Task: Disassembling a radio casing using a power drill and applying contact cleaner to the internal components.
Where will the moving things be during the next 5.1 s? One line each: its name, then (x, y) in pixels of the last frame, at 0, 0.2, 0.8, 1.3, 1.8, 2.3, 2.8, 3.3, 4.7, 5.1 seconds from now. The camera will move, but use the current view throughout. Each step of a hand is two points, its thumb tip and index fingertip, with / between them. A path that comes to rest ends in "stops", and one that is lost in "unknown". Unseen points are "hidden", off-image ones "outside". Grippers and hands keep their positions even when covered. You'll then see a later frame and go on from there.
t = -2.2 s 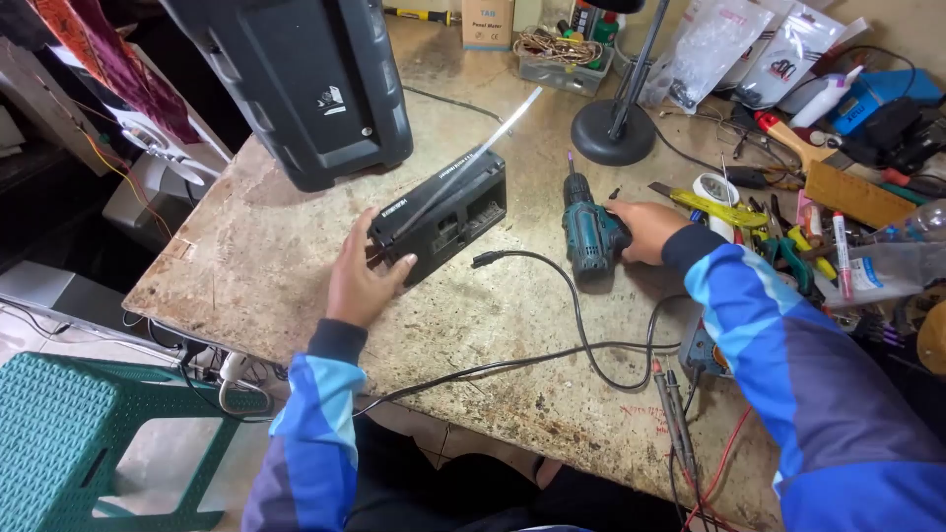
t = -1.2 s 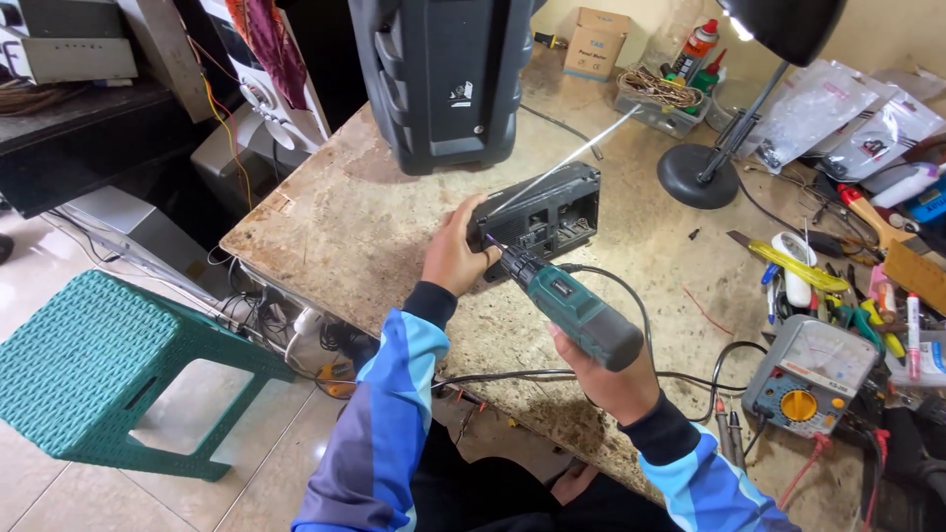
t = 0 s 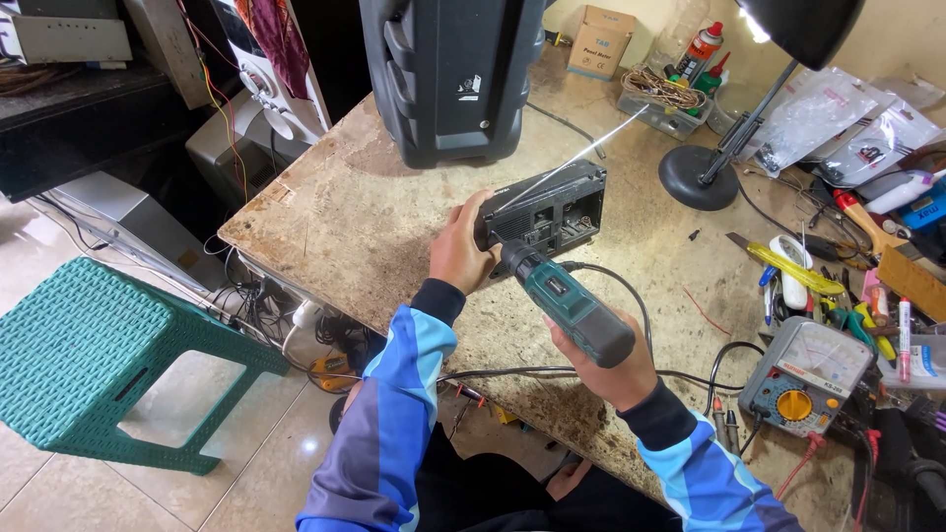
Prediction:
teal cordless drill: (576, 310) (576, 310) (689, 350) (710, 291) (678, 253) (668, 251) (684, 257) (685, 256) stops
left hand: (499, 248)/(491, 193) (500, 247)/(491, 191) (504, 254)/(494, 199) (565, 212)/(567, 180) (573, 201)/(564, 174) (575, 199)/(564, 167) (574, 205)/(565, 173) stops
right hand: (544, 324)/(553, 321) (547, 326)/(553, 319) (661, 366)/(646, 365) (674, 289)/(663, 312) (648, 258)/(641, 271) (646, 260)/(642, 271) (657, 252)/(644, 270) (662, 249)/(645, 259) (657, 245)/(646, 257) (665, 246)/(652, 259)

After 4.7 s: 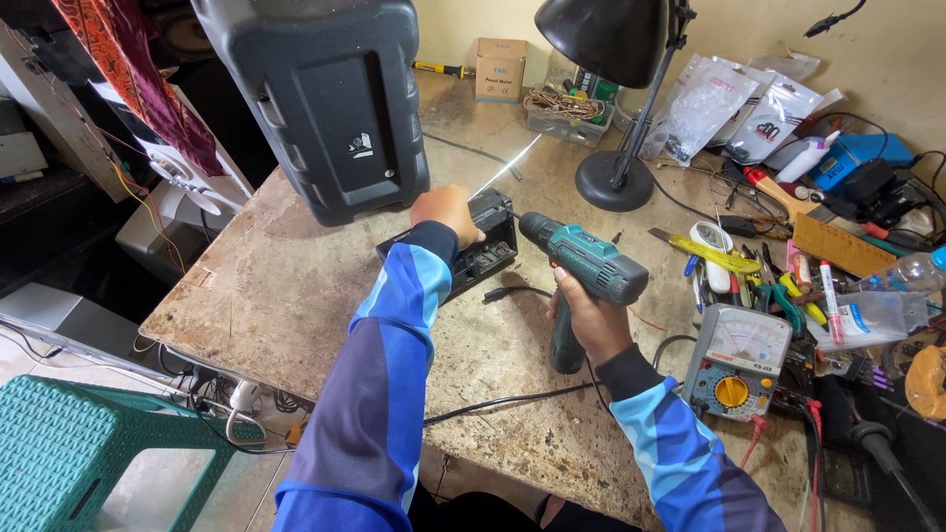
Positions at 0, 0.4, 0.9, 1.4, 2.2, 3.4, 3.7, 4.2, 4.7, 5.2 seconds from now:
teal cordless drill: (587, 266) (590, 272) (608, 293) (651, 328) (521, 383) (436, 370) (440, 362) (436, 370) (447, 375) (546, 344)
black radio casing with antenna: (464, 245) (465, 245) (467, 249) (474, 239) (452, 249) stops
left hand: (482, 235)/(467, 213) (483, 238)/(470, 214) (487, 239)/(476, 208) (481, 258)/(480, 181) (404, 252)/(385, 220) (413, 268)/(389, 227) stops
right hand: (556, 267)/(552, 278) (561, 267)/(557, 280) (581, 288)/(572, 297) (621, 322)/(616, 330) (504, 403)/(526, 398) (470, 389)/(460, 355) (486, 385)/(468, 350) (479, 391)/(468, 357) (478, 392)/(473, 360) (533, 359)/(541, 367)

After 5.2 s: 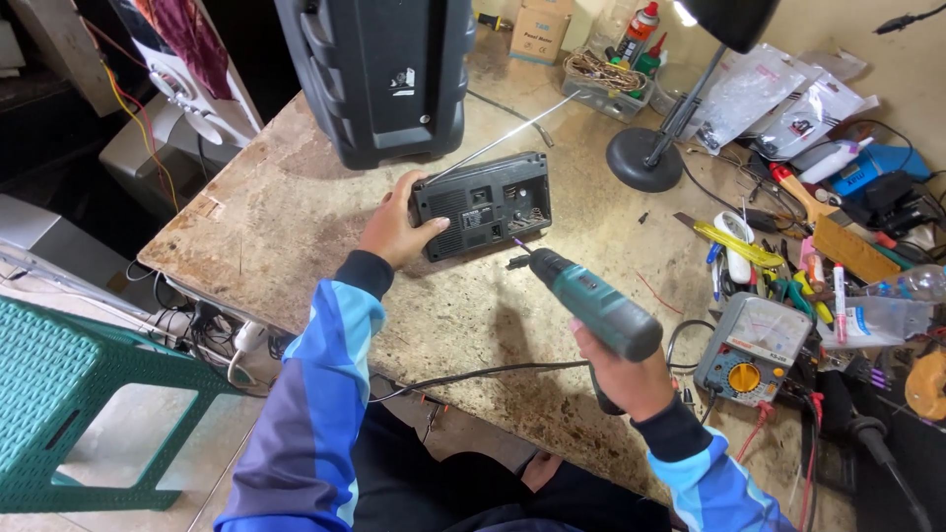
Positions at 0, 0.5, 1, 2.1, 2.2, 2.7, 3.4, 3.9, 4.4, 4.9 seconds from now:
teal cordless drill: (603, 310) (612, 274) (604, 269) (618, 265) (619, 265) (630, 297) (570, 345) (570, 345) (570, 345) (578, 336)
right hand: (572, 325)/(576, 335) (579, 279)/(580, 302) (577, 276)/(578, 299) (583, 271)/(578, 294) (585, 272)/(581, 293) (610, 332)/(634, 295) (533, 232)/(534, 230) (510, 211)/(518, 212) (543, 220)/(547, 220) (591, 379)/(599, 302)

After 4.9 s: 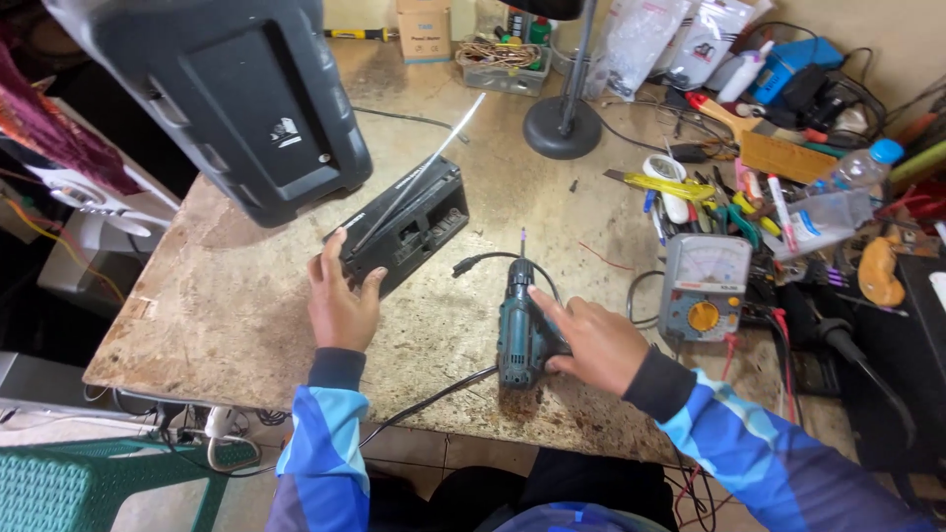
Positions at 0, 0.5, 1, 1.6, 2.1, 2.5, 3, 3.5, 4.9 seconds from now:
teal cordless drill: (526, 331) (534, 227) (551, 211) stops
black radio casing with antenna: (405, 226) (404, 232) (427, 230) (453, 242) (486, 237) (494, 245) (478, 252) (476, 238) (484, 254)
radio front panel with circuit board: hidden hidden (398, 233) (426, 245) (433, 252) (411, 273) (388, 312) (394, 267) (407, 294)
left hand: (381, 270)/(339, 232) (382, 273)/(340, 236) (439, 285)/(364, 260) (449, 212)/(414, 223) (435, 220)/(449, 223) (380, 256)/(415, 258) (379, 303)/(380, 287) (393, 250)/(377, 253) (400, 275)/(392, 263)
right hand: (551, 369)/(538, 292) (559, 241)/(548, 196) (443, 242)/(470, 232) (451, 269)/(447, 235) (508, 253)/(483, 253) (527, 246)/(495, 252) (512, 235)/(495, 256) (514, 210)/(486, 241) (544, 239)/(547, 269)

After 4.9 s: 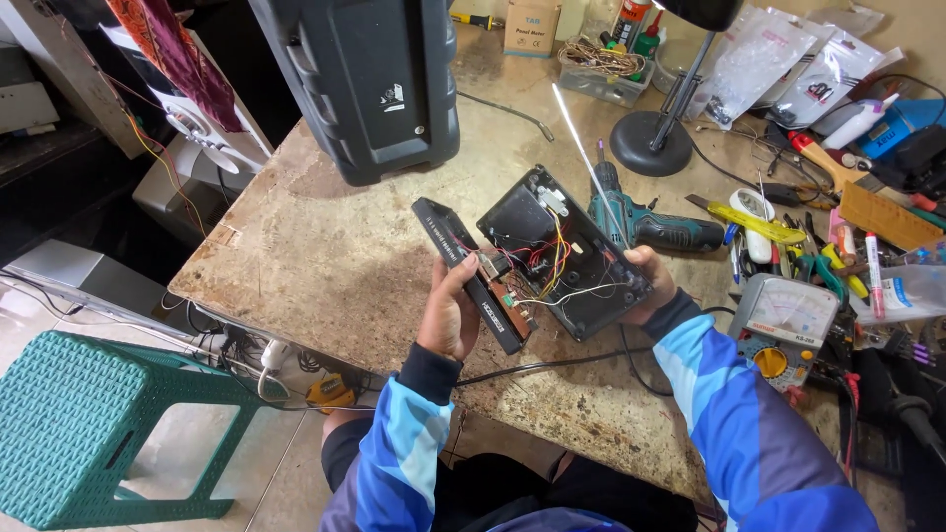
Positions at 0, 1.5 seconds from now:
black radio casing with antenna: (562, 251) (508, 239)
radio front panel with circuit board: (476, 275) (414, 315)
left hand: (475, 255)/(466, 242) (399, 309)/(416, 299)
right hand: (626, 249)/(623, 279) (529, 253)/(530, 251)

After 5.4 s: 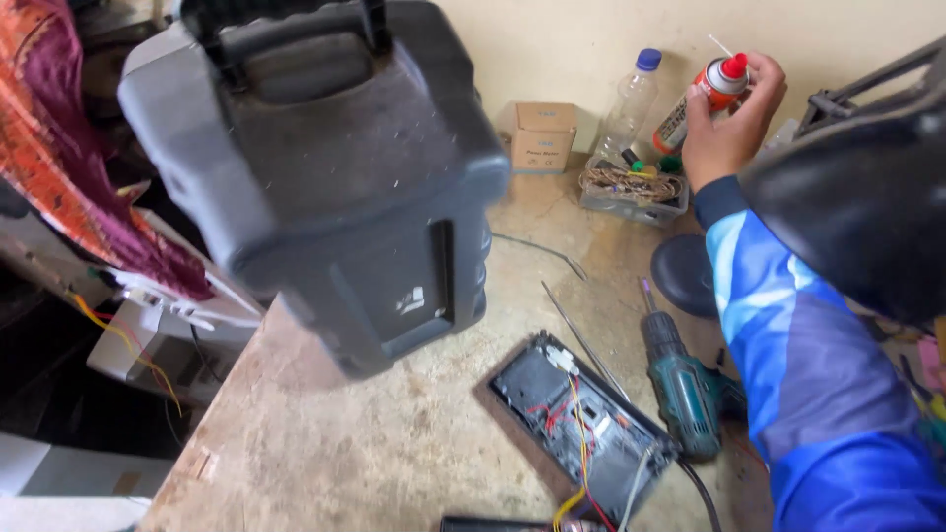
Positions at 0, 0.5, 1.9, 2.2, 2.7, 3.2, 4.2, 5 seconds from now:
radio front panel with circuit board: (510, 525) (510, 525) outside outside outside outside outside outside
orange contact cleaner spray can: (698, 106) (800, 503) outside outside outside outside outside (716, 433)
right hand: (696, 95)/(740, 65) (860, 484)/(840, 423) outside outside outside outside outside (689, 427)/(744, 356)

